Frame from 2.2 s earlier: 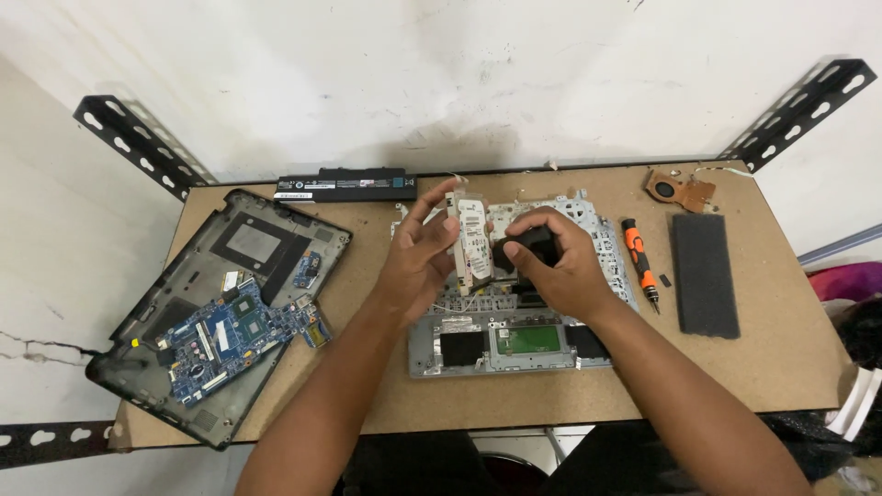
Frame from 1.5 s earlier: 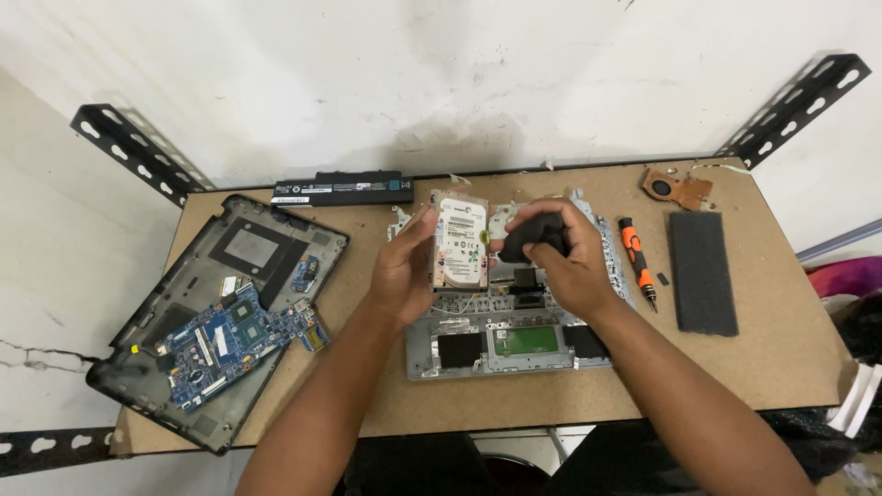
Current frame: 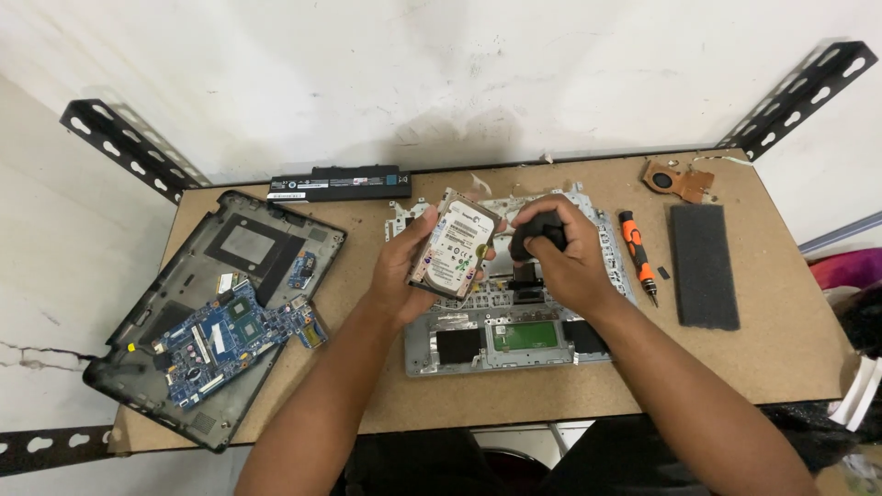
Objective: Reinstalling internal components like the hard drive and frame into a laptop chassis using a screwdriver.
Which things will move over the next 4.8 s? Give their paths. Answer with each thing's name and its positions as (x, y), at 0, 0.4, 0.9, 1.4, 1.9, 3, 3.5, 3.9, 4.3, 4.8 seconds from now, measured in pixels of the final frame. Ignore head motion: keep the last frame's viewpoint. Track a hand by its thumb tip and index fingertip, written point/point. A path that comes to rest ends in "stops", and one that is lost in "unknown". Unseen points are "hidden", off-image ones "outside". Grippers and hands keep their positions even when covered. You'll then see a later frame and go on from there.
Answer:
silver laptop hard drive: (455, 249) (452, 250) (460, 247) (455, 252) (456, 258) (459, 260) (473, 258) (480, 228) (470, 230) (463, 233)
crumpled dark foam cloth: (537, 234) (540, 232) (545, 231) (519, 268) (494, 278) (485, 277) (552, 218) (530, 230) (534, 242) (532, 229)
left hand: (439, 208)/(481, 195) (438, 203)/(487, 211) (442, 210)/(482, 208) (442, 200)/(487, 217) (456, 209)/(495, 223) (454, 219)/(490, 212) (466, 246)/(489, 202) (499, 273)/(466, 194) (493, 248)/(469, 188) (491, 249)/(448, 188)
right hand: (531, 237)/(518, 224) (532, 238)/(535, 201) (536, 229)/(541, 210) (507, 257)/(508, 250) (480, 273)/(478, 260) (482, 278)/(469, 263) (544, 222)/(546, 209) (529, 233)/(515, 213) (519, 234)/(500, 224) (505, 238)/(509, 216)

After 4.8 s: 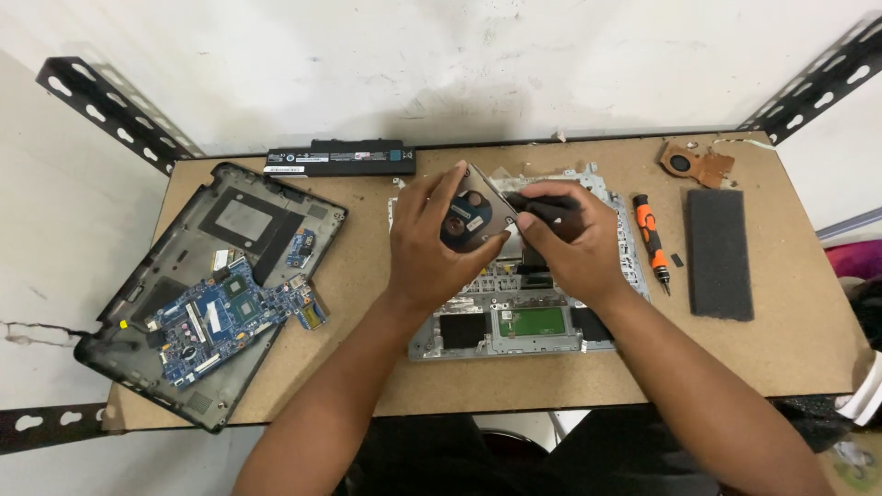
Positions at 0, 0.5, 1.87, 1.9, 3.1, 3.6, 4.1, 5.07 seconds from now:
silver laptop hard drive: (474, 214) (483, 216) (483, 217) (483, 217) (463, 193) (465, 201) (494, 203) (491, 185)
crumpled dark foam cloth: (547, 211) (560, 212) (555, 222) (556, 223) (553, 204) (531, 224) (527, 222) (515, 222)
left hand: (502, 231)/(460, 164) (512, 237)/(471, 169) (470, 203)/(479, 197) (469, 203)/(479, 196) (457, 189)/(442, 181) (456, 197)/(446, 181) (476, 212)/(480, 194) (467, 211)/(478, 180)
right hand: (518, 220)/(523, 197) (519, 219)/(527, 206) (539, 209)/(540, 198) (537, 212)/(538, 200) (542, 200)/(554, 170) (527, 213)/(516, 204) (533, 212)/(510, 199) (492, 242)/(508, 198)

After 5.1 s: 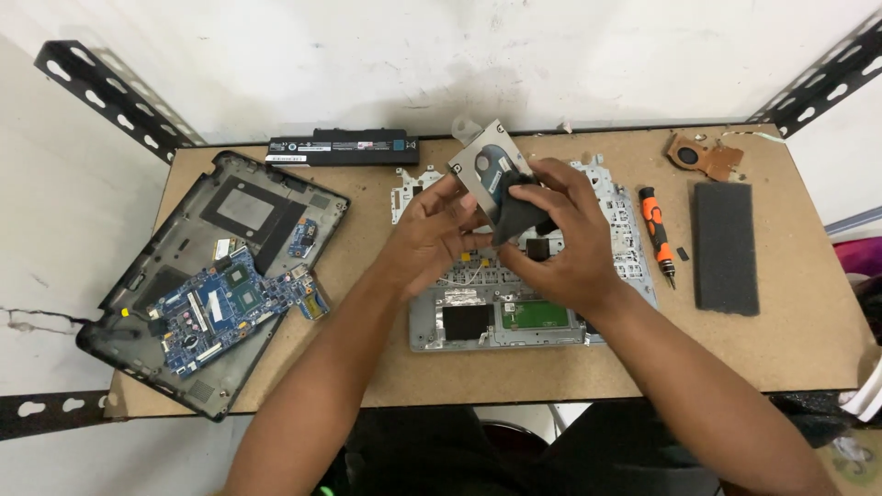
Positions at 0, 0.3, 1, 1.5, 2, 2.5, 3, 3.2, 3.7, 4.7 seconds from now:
silver laptop hard drive: (496, 175) (481, 181) (474, 187) (475, 191) (493, 163) (487, 177) (479, 174) (472, 175) (487, 190) (506, 201)
crumpled dark foam cloth: (521, 212) (517, 236) (570, 198) (552, 224) (580, 207) (564, 214) (566, 206) (576, 191) (564, 201) (532, 206)
left hand: (472, 201)/(483, 171) (482, 212)/(492, 185) (473, 200)/(486, 180) (470, 201)/(489, 185) (451, 179)/(479, 175) (483, 197)/(479, 199) (470, 186)/(475, 177) (459, 181)/(465, 172) (473, 186)/(477, 177) (497, 209)/(502, 190)
right hand: (497, 233)/(514, 187) (494, 241)/(506, 217) (550, 187)/(552, 174) (516, 211)/(515, 196) (547, 194)/(551, 191) (539, 192)/(540, 200) (533, 190)/(541, 185) (554, 185)/(567, 160) (538, 208)/(564, 180) (545, 196)/(521, 186)

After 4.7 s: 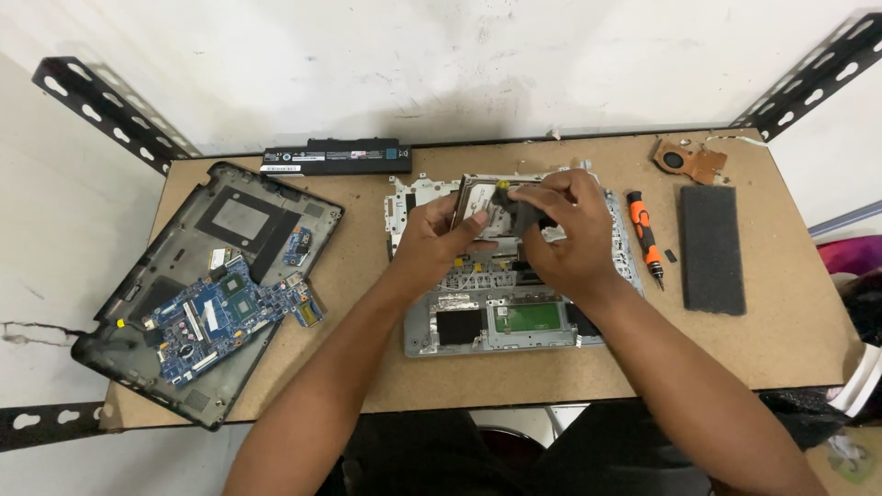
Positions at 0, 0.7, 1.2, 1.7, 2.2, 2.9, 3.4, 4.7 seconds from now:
silver laptop hard drive: (496, 207) (498, 213) (483, 208) (478, 213) (469, 208) (474, 211) (465, 206) (475, 188)
crumpled dark foam cloth: (521, 211) (545, 192) (578, 171) (551, 189) (541, 194) (549, 197) (544, 186) (550, 196)
left hand: (488, 214)/(493, 196) (493, 219)/(499, 202) (462, 195)/(472, 185) (456, 194)/(463, 187) (444, 187)/(455, 181) (448, 190)/(459, 185) (437, 183)/(452, 178) (473, 216)/(467, 183)
right hand: (534, 201)/(510, 191) (546, 186)/(542, 179) (569, 174)/(573, 161) (552, 200)/(536, 172) (535, 200)/(526, 181) (528, 205)/(520, 191) (533, 191)/(528, 170) (521, 195)/(526, 202)

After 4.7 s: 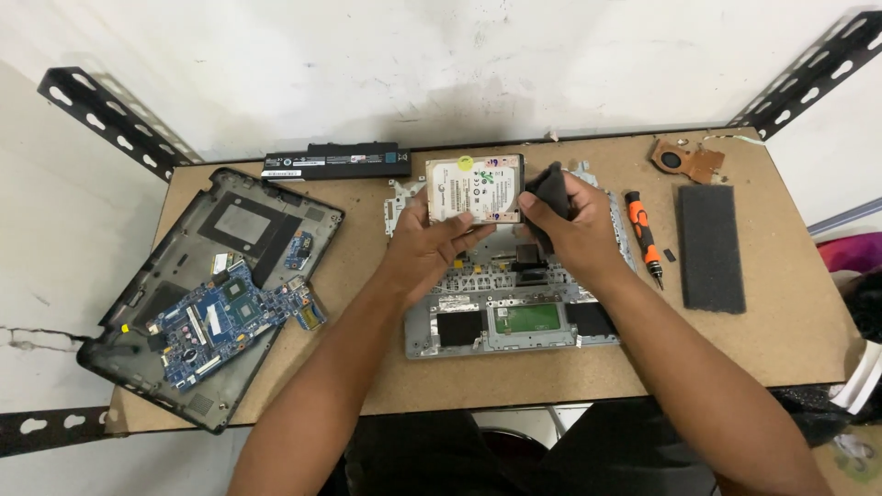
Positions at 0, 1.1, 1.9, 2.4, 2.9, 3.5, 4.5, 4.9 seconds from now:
silver laptop hard drive: (474, 190) (475, 196) (478, 195) (487, 201) (475, 194) (436, 211) (437, 238) (467, 244)
crumpled dark foam cloth: (549, 197) (553, 208) (543, 211) (546, 208) (539, 225) (594, 177) (564, 191) (564, 191)
orange and black screwdriver: (644, 234) (644, 234) (644, 234) (644, 234) (644, 234) hidden (641, 205) (623, 180)
left hand: (472, 218)/(466, 186) (431, 181)/(460, 176) (409, 176)/(460, 161) (464, 207)/(474, 166) (447, 183)/(449, 188) (415, 170)/(444, 177) (419, 169)/(454, 208) (473, 200)/(480, 204)
right hand: (519, 197)/(525, 204) (545, 195)/(523, 193) (519, 191)/(517, 199) (521, 190)/(516, 183) (512, 207)/(522, 213) (580, 182)/(587, 163) (650, 160)/(633, 157) (639, 136)/(624, 125)

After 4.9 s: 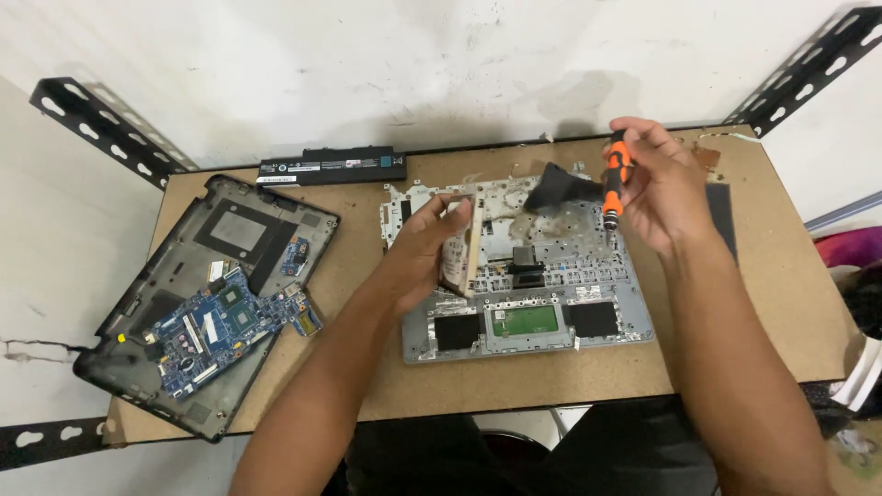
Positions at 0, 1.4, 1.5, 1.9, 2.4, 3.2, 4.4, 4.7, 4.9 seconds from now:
silver laptop hard drive: (460, 247) (457, 231) stops
orange and black screwdriver: (615, 179) (555, 167) (554, 168) (550, 168) (546, 170) (546, 179) stops
left hand: (465, 203)/(473, 206) (460, 211)/(453, 195) (462, 211)/(453, 194) (459, 209)/(450, 193) (457, 208)/(446, 189) (457, 208)/(450, 189) (435, 198)/(444, 190) (457, 213)/(454, 185) (459, 216)/(454, 184)
right hand: (630, 135)/(615, 124) (607, 147)/(603, 138) (606, 148)/(603, 138) (603, 148)/(601, 143) (589, 152)/(590, 144) (563, 163)/(562, 159) (561, 167)/(564, 162) stops

